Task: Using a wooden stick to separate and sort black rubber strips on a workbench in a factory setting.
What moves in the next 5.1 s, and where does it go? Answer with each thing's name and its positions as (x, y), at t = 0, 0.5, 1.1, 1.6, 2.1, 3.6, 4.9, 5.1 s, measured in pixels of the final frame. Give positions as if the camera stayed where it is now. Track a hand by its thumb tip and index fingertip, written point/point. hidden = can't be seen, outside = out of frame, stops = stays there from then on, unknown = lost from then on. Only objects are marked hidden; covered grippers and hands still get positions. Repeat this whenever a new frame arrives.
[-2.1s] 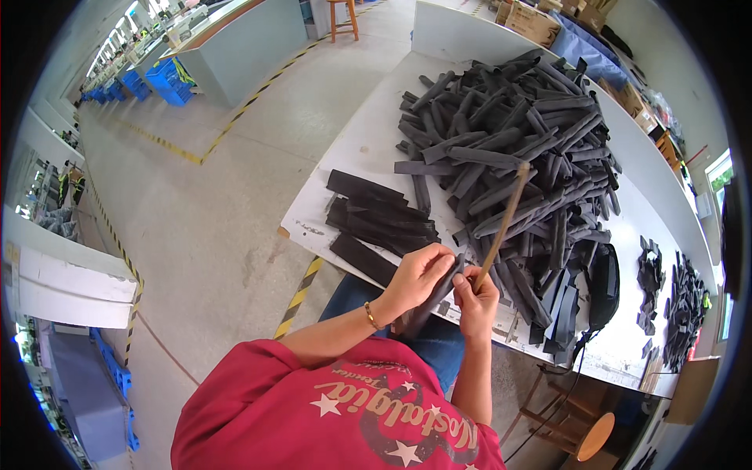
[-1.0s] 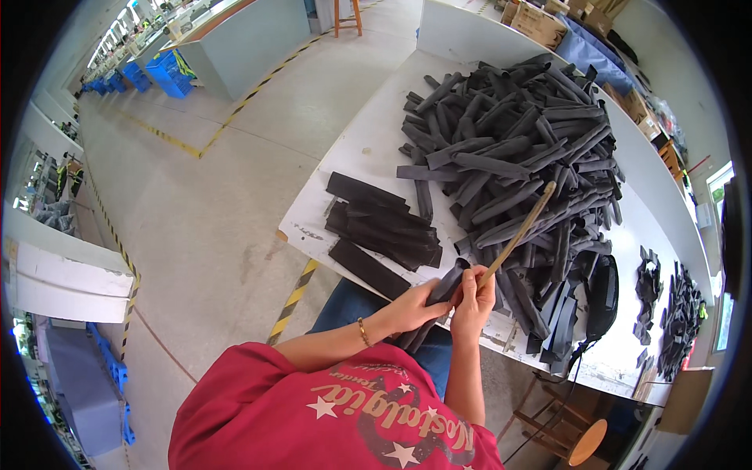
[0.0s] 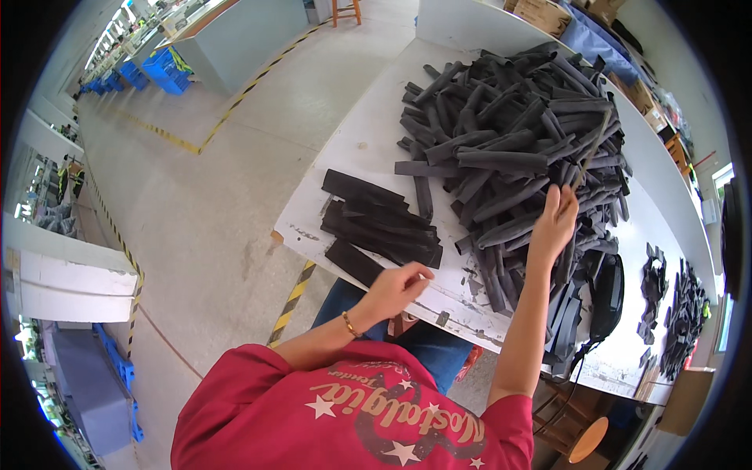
wooden stick: (592, 149) (459, 296) (445, 321) (432, 320) (387, 246) (410, 334) (471, 236) (422, 233)
black rubber strip: (358, 263) (364, 268) (365, 268) (395, 286) (385, 264) (387, 290) (403, 278) (424, 280)
left hand: (425, 284)/(429, 280) (392, 292)/(394, 282) (383, 288)/(382, 283) (422, 314)/(425, 309) (390, 263)/(400, 262) (324, 199)/(336, 206) (379, 221)/(389, 231) (431, 280)/(435, 283)
right hand: (553, 189)/(558, 188) (489, 332)/(487, 323) (479, 353)/(479, 343) (445, 329)/(445, 320) (409, 311)/(414, 299) (427, 366)/(423, 365) (417, 283)/(421, 283) (434, 269)/(437, 271)

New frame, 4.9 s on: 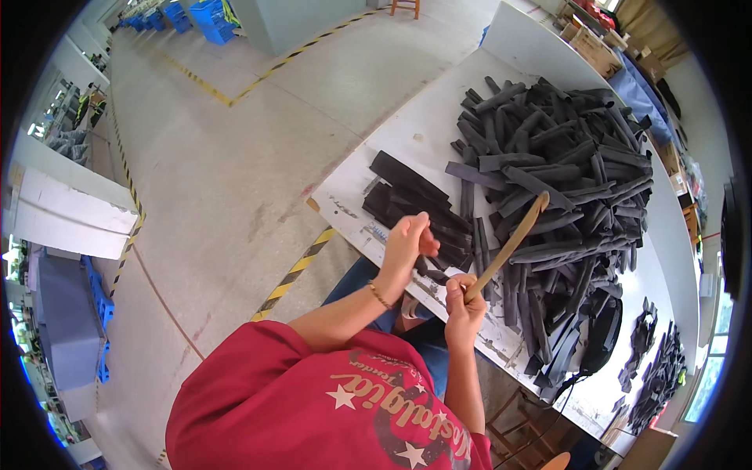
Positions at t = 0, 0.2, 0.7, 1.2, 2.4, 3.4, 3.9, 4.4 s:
wooden stick: (508, 248) (464, 235) (611, 236) (555, 174) (523, 224) (476, 254) (479, 253) (437, 236)
black rubber strip: (435, 274) (454, 280) (492, 276) (477, 269) (561, 213) stops
black rubber strip: hidden hidden hidden hidden (411, 178) (410, 178) (421, 183) (434, 229)
left hand: (423, 214)/(429, 226) (463, 282)/(464, 285) (455, 301)/(451, 319) (487, 247)/(486, 239) (452, 229)/(455, 225) (433, 182)/(431, 179) (455, 202)/(454, 200) (441, 214)/(448, 216)
right hand: (448, 282)/(450, 283) (469, 272)/(471, 274) (542, 236)/(537, 239) (525, 240)/(515, 244) (527, 279)/(529, 274) (489, 303)/(487, 298) (492, 297)/(490, 290) (442, 286)/(440, 274)

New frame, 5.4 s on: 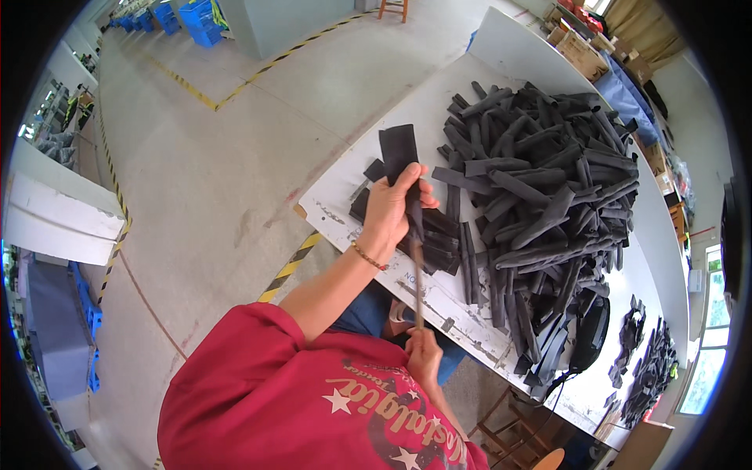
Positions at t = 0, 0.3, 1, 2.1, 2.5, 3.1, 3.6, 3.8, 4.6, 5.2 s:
wooden stick: (418, 282) (429, 280) (441, 286) (434, 290) (424, 248) (411, 318) (416, 302) (415, 304) (420, 312) (434, 299)
black rubber strip: (405, 176) (397, 188) (408, 217) (426, 226) (421, 242) (405, 282) (417, 252) (414, 251) (420, 254) (431, 255)
left hand: (414, 169)/(423, 176) (394, 168)/(406, 173) (404, 184)/(414, 189) (430, 226)/(441, 231) (429, 214)/(442, 220) (406, 188)/(415, 195) (413, 231)/(425, 252) (410, 220)/(418, 242) (414, 221)/(425, 245) (423, 239)/(422, 231)
right hand: (416, 334)/(410, 334) (429, 331)/(423, 333) (441, 336)/(435, 336) (434, 310)/(439, 296) (425, 297)/(423, 290) (411, 338)/(405, 340) (416, 334)/(409, 338) (416, 349)/(410, 353) (420, 357)/(413, 362) (432, 343)/(426, 347)

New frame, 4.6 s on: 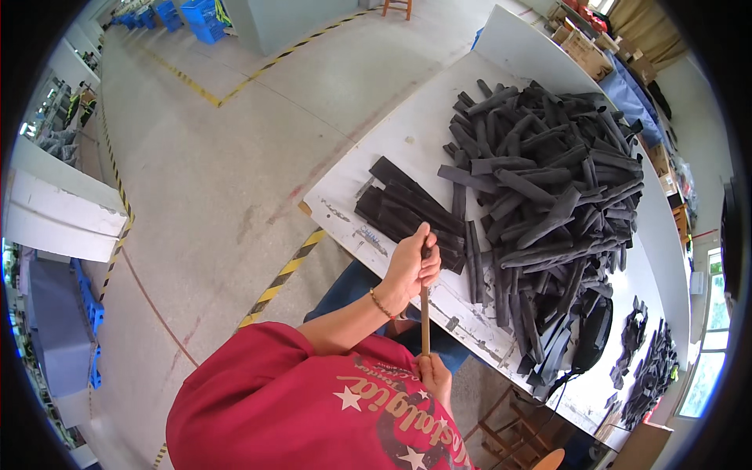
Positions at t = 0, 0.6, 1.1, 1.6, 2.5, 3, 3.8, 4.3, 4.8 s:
wooden stick: (424, 309) (439, 296) (427, 295) (407, 313) (545, 205) (548, 216) (608, 161) (504, 248) (484, 268)
black rubber strip: (425, 250) (436, 251) (425, 244) (396, 236) (479, 270) (477, 289) (537, 197) (542, 149) (542, 149)
left hand: (419, 218)/(430, 241) (428, 236)/(428, 228) (415, 211)/(414, 211) (392, 181)/(404, 200) (468, 291)/(460, 302) (462, 252)/(468, 257) (442, 200)/(437, 208) (451, 215)/(450, 207) (440, 224)/(442, 216)
right hand: (424, 354)/(417, 359) (437, 340)/(430, 344) (427, 347)/(422, 350) (419, 358)/(414, 364) (491, 256)/(494, 274) (499, 267)/(510, 264) (566, 203)/(564, 200) (510, 298)/(505, 294) (500, 315)/(500, 309)

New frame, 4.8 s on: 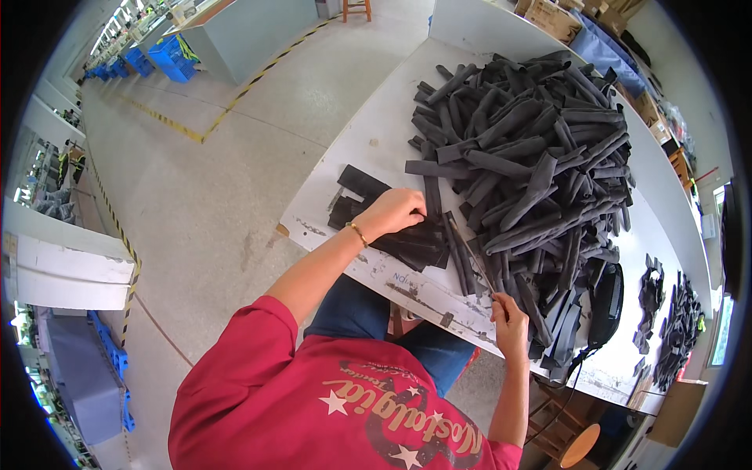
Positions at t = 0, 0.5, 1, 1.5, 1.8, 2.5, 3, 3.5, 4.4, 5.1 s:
wooden stick: (472, 258) (466, 260) (461, 277) (409, 234) (412, 259) (431, 296) (421, 326) (472, 200) (536, 164) (450, 198)
black rubber strip: (399, 211) (401, 215) (407, 235) (409, 241) (410, 256) (421, 254) (400, 250) (429, 258) (460, 261) (425, 284)
left hand: (419, 221)/(419, 213) (414, 222)/(414, 213) (433, 257)/(437, 251) (404, 228)/(415, 223) (409, 226)/(419, 224) (355, 211)/(366, 212) (386, 198)/(393, 212) (400, 209)/(407, 213) (423, 258)/(428, 258) (378, 177)/(388, 189)
right hand: (497, 304)/(496, 297) (497, 306)/(498, 297) (476, 300)/(476, 288) (420, 286)/(414, 285) (415, 302)/(412, 296) (438, 334)/(430, 335) (439, 374)/(433, 379) (442, 265)/(444, 263) (501, 230)/(492, 228) (447, 259)/(448, 262)

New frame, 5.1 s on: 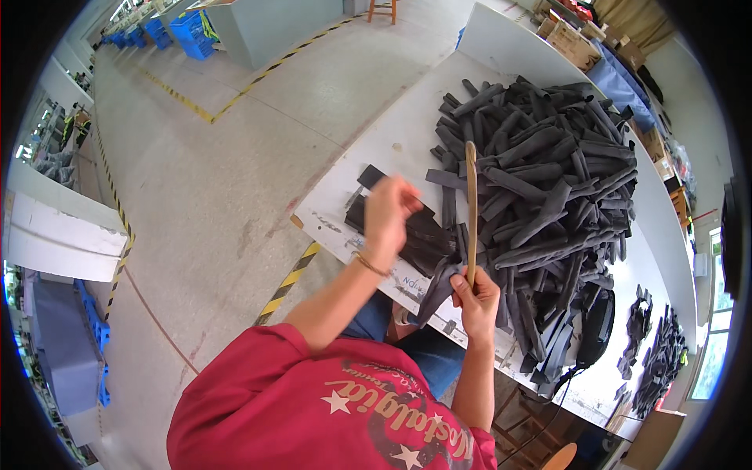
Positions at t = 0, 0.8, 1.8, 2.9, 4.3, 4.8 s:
wooden stick: (472, 211) (489, 267) (483, 271) (434, 252) (425, 320) (432, 302)
black rubber strip: (437, 291) (491, 161) stops
black rubber strip: hidden (425, 226) (426, 228) (432, 259) (411, 248) (414, 238)
left hand: (406, 182)/(414, 196) (441, 223)/(439, 219) (449, 229)/(448, 225) (439, 238)/(447, 244) (406, 206)/(411, 225) (409, 203)/(415, 220)
right hand: (463, 270)/(463, 272) (510, 311)/(508, 305) (507, 324)/(506, 314) (426, 309)/(426, 299) (437, 372)/(432, 372) (441, 350)/(445, 350)

